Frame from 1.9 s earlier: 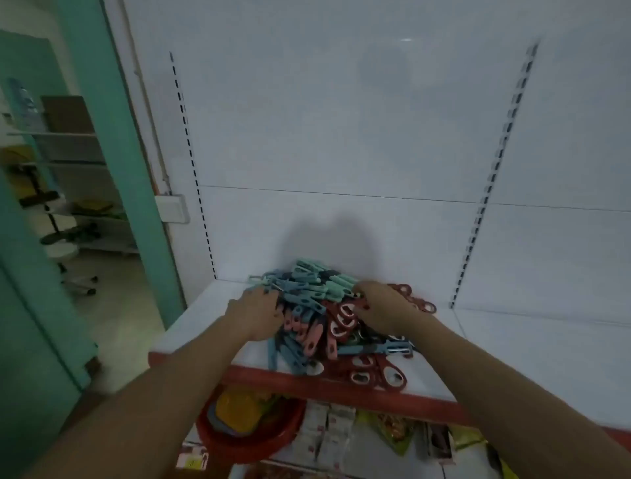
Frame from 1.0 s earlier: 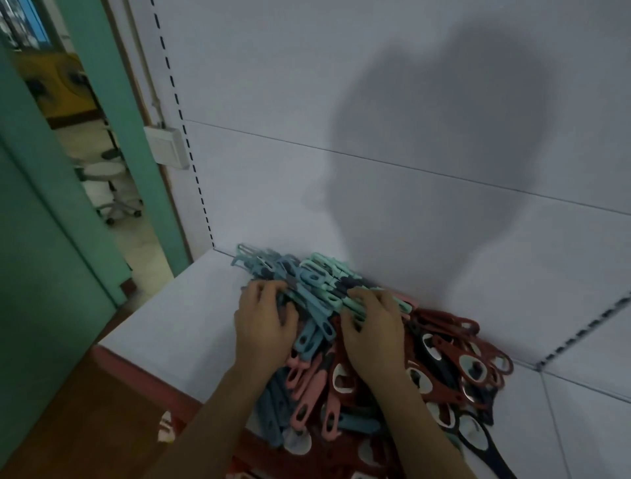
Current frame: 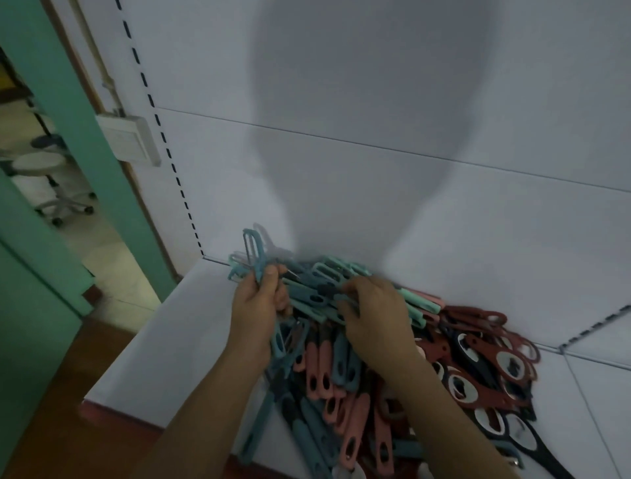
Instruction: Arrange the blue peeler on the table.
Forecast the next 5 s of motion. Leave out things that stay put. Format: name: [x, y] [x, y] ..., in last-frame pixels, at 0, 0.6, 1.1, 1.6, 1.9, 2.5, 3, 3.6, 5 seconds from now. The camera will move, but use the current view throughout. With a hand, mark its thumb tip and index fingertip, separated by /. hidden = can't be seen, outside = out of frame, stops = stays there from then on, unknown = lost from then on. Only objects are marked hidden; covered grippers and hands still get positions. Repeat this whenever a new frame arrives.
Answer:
bunch of blue peelers: [260, 277] [234, 300] [253, 309] [228, 294] [223, 281] [223, 293] [234, 292] [202, 325] [269, 315]
left hand: [269, 268]/[286, 274] [254, 287]/[254, 289] [275, 332]/[266, 316] [253, 281]/[253, 280] [246, 262]/[250, 264] [249, 273]/[243, 278] [247, 274]/[247, 269] [215, 297]/[227, 297] [293, 297]/[293, 299]
right hand: [340, 297]/[341, 290] [305, 341]/[278, 344] [289, 286]/[286, 273] [317, 301]/[304, 282] [289, 274]/[289, 266] [307, 275]/[305, 258] [294, 285]/[289, 284] [303, 282]/[288, 280] [372, 341]/[365, 328]

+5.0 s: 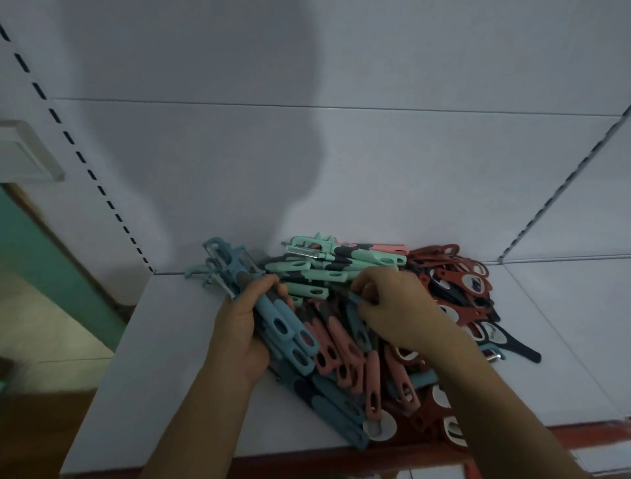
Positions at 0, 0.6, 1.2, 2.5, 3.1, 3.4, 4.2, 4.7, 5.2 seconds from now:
bunch of blue peelers: [261, 304] [254, 296] [193, 354] [212, 347] [190, 352] [189, 353] [346, 305] outside outside
blue peeler with grey grip: hidden hidden hidden hidden hidden hidden [363, 233] outside outside
left hand: [281, 279]/[280, 282] [273, 264]/[279, 273] [209, 324]/[209, 325] [231, 324]/[226, 306] [194, 327]/[202, 322] [191, 326]/[200, 319] [366, 283]/[353, 258] outside outside
right hand: [364, 299]/[354, 289] [299, 299]/[287, 286] [311, 374]/[310, 341] [236, 296]/[222, 287] [270, 350]/[287, 328] [270, 349]/[285, 334] [375, 262]/[357, 263] outside outside

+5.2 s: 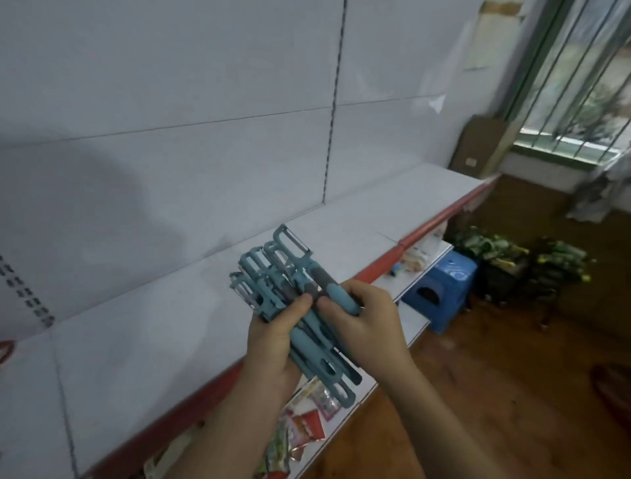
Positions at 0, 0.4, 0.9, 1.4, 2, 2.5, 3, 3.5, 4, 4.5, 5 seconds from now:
bunch of blue peelers: [293, 321] [386, 219] [427, 184] [439, 168] [438, 163] [438, 165] [438, 165] stops
blue peeler with grey grip: [321, 278] [416, 178] [464, 154] [472, 147] [451, 154] [449, 154] [451, 151] [458, 137] stops
blue peeler with grey grip: hidden hidden hidden hidden hidden hidden hidden [447, 155] [443, 160] [439, 166] [438, 165]
left hand: [311, 301]/[308, 289] [401, 200]/[395, 205] [436, 172]/[432, 174] [443, 160]/[442, 161] [443, 157]/[441, 159] [444, 156]/[439, 162] [441, 159]/[440, 161] stops
right hand: [321, 300]/[331, 314] [404, 200]/[409, 215] [461, 168]/[451, 173] [466, 163]/[465, 160] [447, 169]/[443, 167] [442, 168]/[439, 166] [443, 162]/[442, 161] [448, 158]/[448, 154] [442, 164]/[440, 159] [438, 167]/[436, 165] [439, 167]/[437, 165]

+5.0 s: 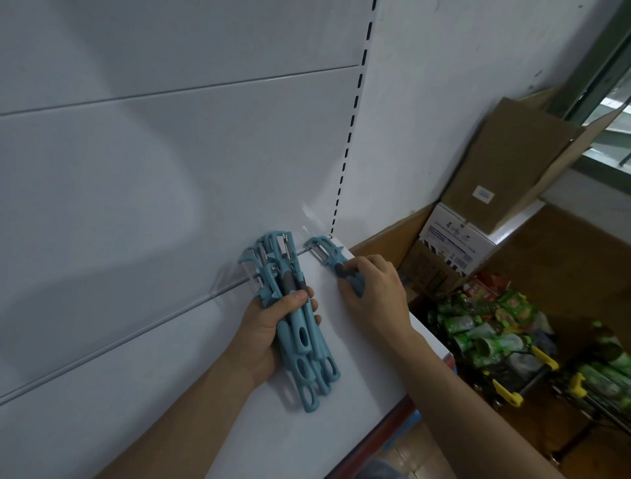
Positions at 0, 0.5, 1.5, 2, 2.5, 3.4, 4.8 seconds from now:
blue peeler with grey grip: hidden hidden hidden hidden [309, 289] [328, 281] hidden
left hand: [307, 296]/[312, 292] [306, 296]/[311, 292] [305, 294]/[311, 293] [306, 294]/[309, 288] [306, 294]/[311, 282] [304, 298]/[306, 287] [294, 296]/[295, 280]
right hand: [343, 278]/[344, 268] [346, 280]/[344, 266] [344, 279]/[346, 267] [336, 282]/[336, 279] [310, 302]/[317, 293] [328, 293]/[330, 286] [318, 291]/[313, 281]

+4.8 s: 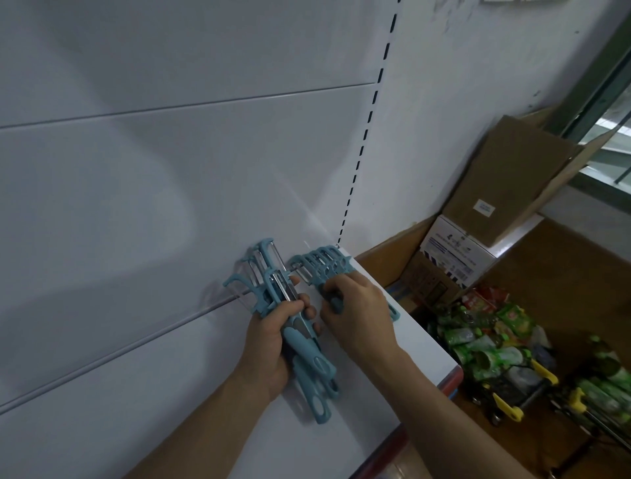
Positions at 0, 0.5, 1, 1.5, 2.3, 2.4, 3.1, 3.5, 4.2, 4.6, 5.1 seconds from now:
bunch of blue peelers: [290, 326] [291, 326] [293, 331] [281, 343] [273, 334] [273, 335] [246, 338] [243, 341] [247, 339] [249, 346] [247, 340]
blue peeler with grey grip: hidden hidden [308, 296] [335, 286] [318, 301] [317, 302] hidden hidden [313, 299] stops
blue peeler with grey grip: hidden hidden hidden hidden hidden hidden hidden hidden hidden [291, 320] [312, 301]
left hand: [306, 305]/[308, 289] [312, 303]/[307, 292] [308, 298]/[321, 289] [298, 302]/[305, 294] [297, 324]/[295, 289] [292, 321]/[295, 290] [265, 308]/[269, 305] [258, 321]/[268, 301] [267, 321]/[271, 307] [270, 315]/[278, 305] [264, 330]/[265, 301]
right hand: [327, 300]/[323, 291] [328, 292]/[326, 287] [305, 318]/[320, 310] [357, 281]/[343, 280] [322, 313]/[320, 303] [319, 318]/[320, 307] [323, 310]/[313, 309] [304, 322]/[305, 305] [303, 317]/[304, 303] [275, 332]/[282, 319] [311, 311]/[311, 293]

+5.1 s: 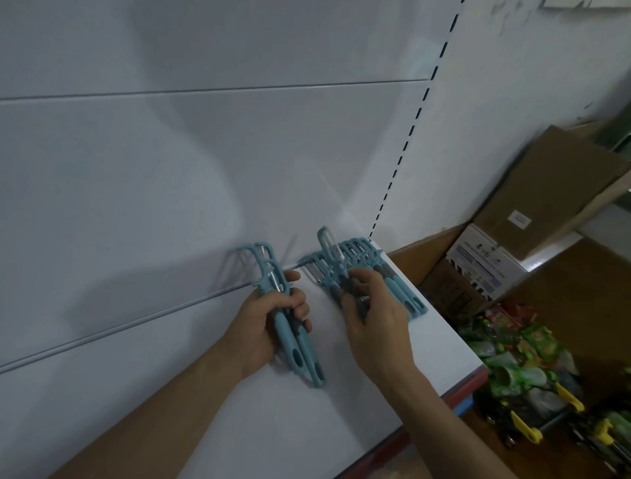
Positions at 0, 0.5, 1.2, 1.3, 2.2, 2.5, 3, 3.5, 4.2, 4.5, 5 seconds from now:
bunch of blue peelers: [283, 311] [281, 313] [281, 312] [281, 312] [265, 308] [254, 315] [262, 315] [267, 315] hidden hidden hidden
blue peeler with grey grip: [345, 283] [333, 292] [326, 298] [325, 296] hidden hidden [323, 294] stops
blue peeler with grey grip: hidden hidden hidden hidden [327, 298] [328, 293] [315, 301] stops
blue peeler with grey grip: hidden hidden hidden hidden hidden hidden hidden hidden [311, 302] [306, 309] [302, 311]
blue peeler with grey grip: hidden hidden hidden hidden hidden hidden hidden hidden [238, 318] [256, 310] [266, 305]
left hand: [300, 303]/[302, 279] [293, 304]/[298, 281] [293, 304]/[299, 279] [293, 304]/[299, 279] [285, 289]/[297, 266] [271, 302]/[279, 278] [280, 307]/[291, 290] [286, 294]/[294, 283] [247, 292]/[255, 297] [259, 289]/[272, 287] [270, 292]/[282, 279]
right hand: [344, 293]/[345, 275] [334, 301]/[335, 293] [328, 306]/[329, 296] [328, 305]/[329, 295] [322, 319]/[328, 301] [328, 312]/[335, 294] [316, 315]/[319, 301] [316, 310]/[318, 301] [313, 318]/[321, 300] [310, 317]/[311, 306] [305, 320]/[311, 305]

